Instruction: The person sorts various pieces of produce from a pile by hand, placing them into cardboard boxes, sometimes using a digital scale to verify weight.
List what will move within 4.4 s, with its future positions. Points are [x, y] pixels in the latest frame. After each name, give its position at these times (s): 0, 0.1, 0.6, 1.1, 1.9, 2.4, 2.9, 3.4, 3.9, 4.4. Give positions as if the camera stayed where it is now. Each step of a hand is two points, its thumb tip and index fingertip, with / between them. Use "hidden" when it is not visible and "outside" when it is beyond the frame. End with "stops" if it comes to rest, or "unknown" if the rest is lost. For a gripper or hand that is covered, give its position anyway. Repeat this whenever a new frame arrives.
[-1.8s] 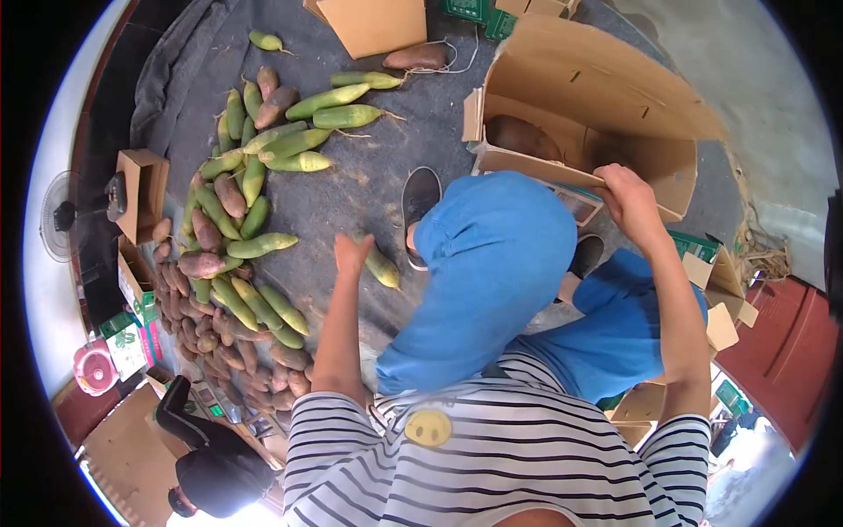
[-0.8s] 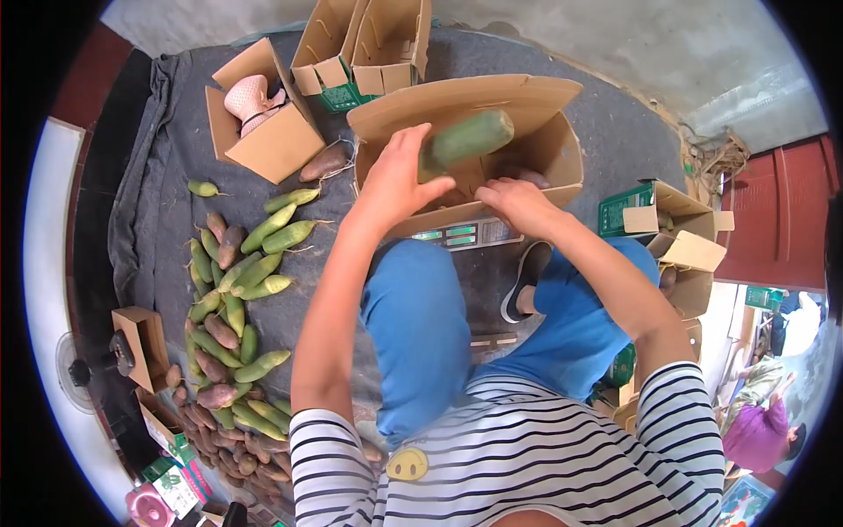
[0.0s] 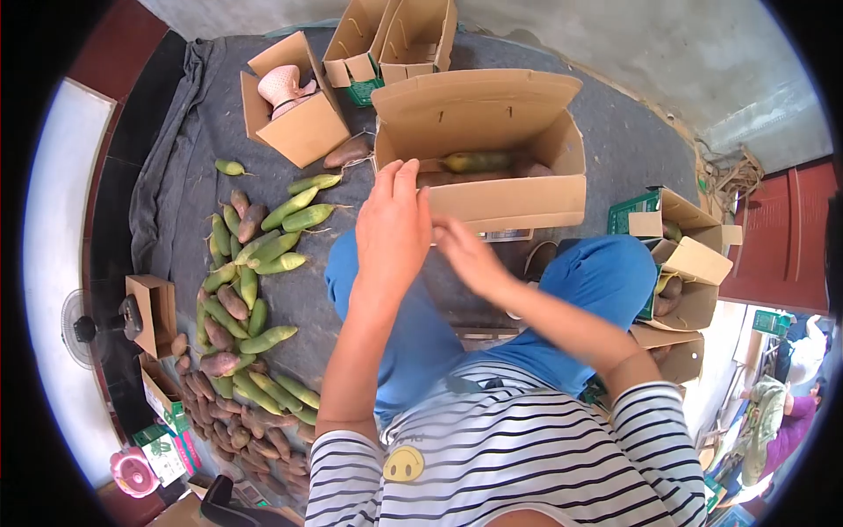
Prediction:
left hand: [426, 192]/[413, 163] [429, 195]/[417, 167] [416, 208]/[402, 185] [417, 207]/[401, 183] [422, 207]/[406, 187] [424, 207]/[408, 186] [428, 205]/[413, 183] [340, 219]/[315, 197] [306, 381]/[294, 385] [319, 401]/[311, 410]
right hand: [435, 238]/[427, 230] [418, 260]/[408, 263] [508, 420]/[472, 350] [439, 320]/[427, 265] [438, 306]/[429, 269] [438, 299]/[430, 272] [484, 269]/[476, 244] [417, 237]/[404, 219] [332, 300]/[318, 289] [319, 305]/[309, 292]

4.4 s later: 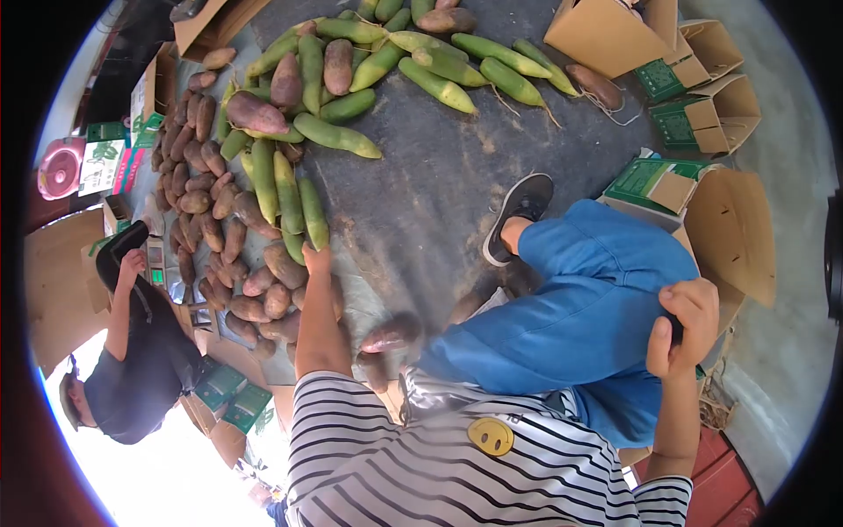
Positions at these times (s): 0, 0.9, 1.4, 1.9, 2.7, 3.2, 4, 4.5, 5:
green radish: [314, 213] [365, 195] [479, 226] [479, 226] [479, 226] [479, 226] [469, 218] [592, 133] [681, 237]
reddish-brown sweet potato: [391, 335] [391, 335] [380, 337] [405, 290] [721, 217] [661, 228] stops
left hand: [325, 243]/[304, 241] [372, 229]/[371, 228] [403, 338]/[406, 316] [422, 301]/[405, 272] [752, 283]/[780, 238] [580, 179]/[568, 152] [486, 241]/[470, 228] [654, 248]/[651, 193] [686, 231]/[697, 213]
right hand: [661, 317]/[668, 294] [655, 312]/[661, 290] [658, 313]/[665, 296] [683, 333]/[695, 314] [691, 306]/[701, 296] [686, 307]/[694, 296] [689, 298]/[697, 287] [687, 304]/[695, 296] [686, 305]/[695, 300]

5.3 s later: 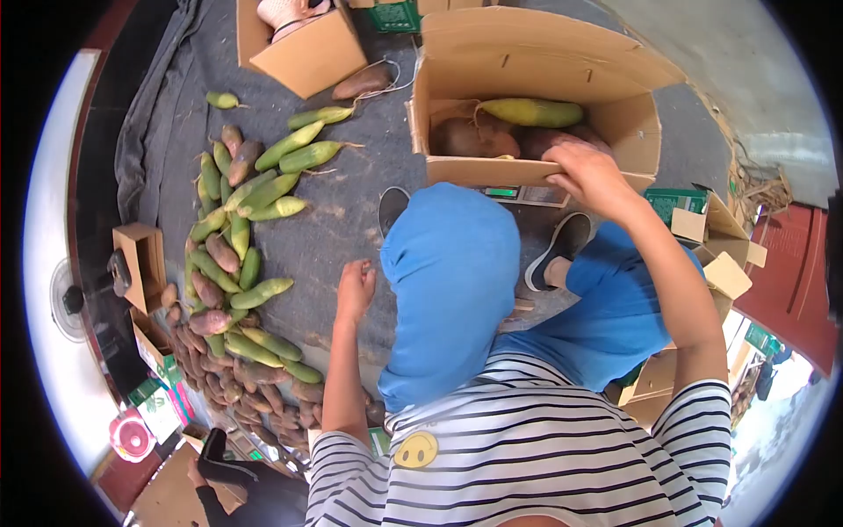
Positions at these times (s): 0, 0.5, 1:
left hand: [371, 270]/[366, 261] [323, 247]/[325, 248] [305, 201]/[311, 200]
right hand: [553, 178]/[555, 163] [546, 175]/[542, 157] [543, 172]/[538, 155]

